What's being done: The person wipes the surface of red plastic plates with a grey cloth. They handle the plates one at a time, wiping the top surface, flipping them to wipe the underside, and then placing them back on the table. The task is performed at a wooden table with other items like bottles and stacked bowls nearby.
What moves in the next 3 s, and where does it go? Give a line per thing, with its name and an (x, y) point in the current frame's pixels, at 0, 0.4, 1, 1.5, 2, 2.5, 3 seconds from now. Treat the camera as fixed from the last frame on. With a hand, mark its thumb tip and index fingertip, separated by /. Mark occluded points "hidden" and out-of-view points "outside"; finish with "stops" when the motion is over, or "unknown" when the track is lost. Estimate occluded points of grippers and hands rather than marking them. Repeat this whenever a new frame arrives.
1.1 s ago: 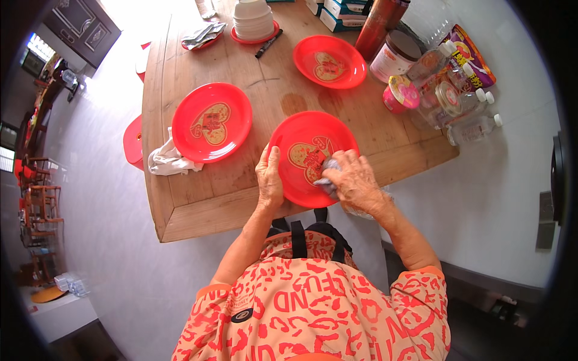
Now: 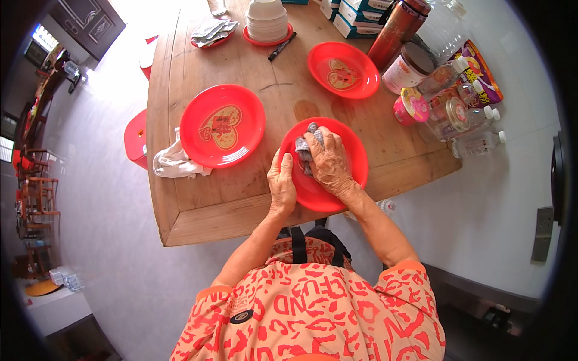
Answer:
red plastic plate: (322, 164) (324, 165) (323, 166) (327, 148) (327, 138) (297, 114) (331, 91)
grey cloth: (309, 149) (327, 167) (310, 133) (344, 166) (310, 164) (363, 170) (368, 171)
left hand: (286, 154)/(290, 144) (285, 154)/(290, 144) (290, 157)/(291, 143) (297, 147)/(290, 134) (288, 152)/(289, 140) (255, 139)/(248, 125) (285, 95)/(287, 87)
right hand: (313, 157)/(309, 133) (330, 176)/(325, 153) (316, 141)/(309, 116) (352, 174)/(348, 147) (318, 174)/(303, 153) (374, 177)/(360, 159) (363, 107)/(363, 96)

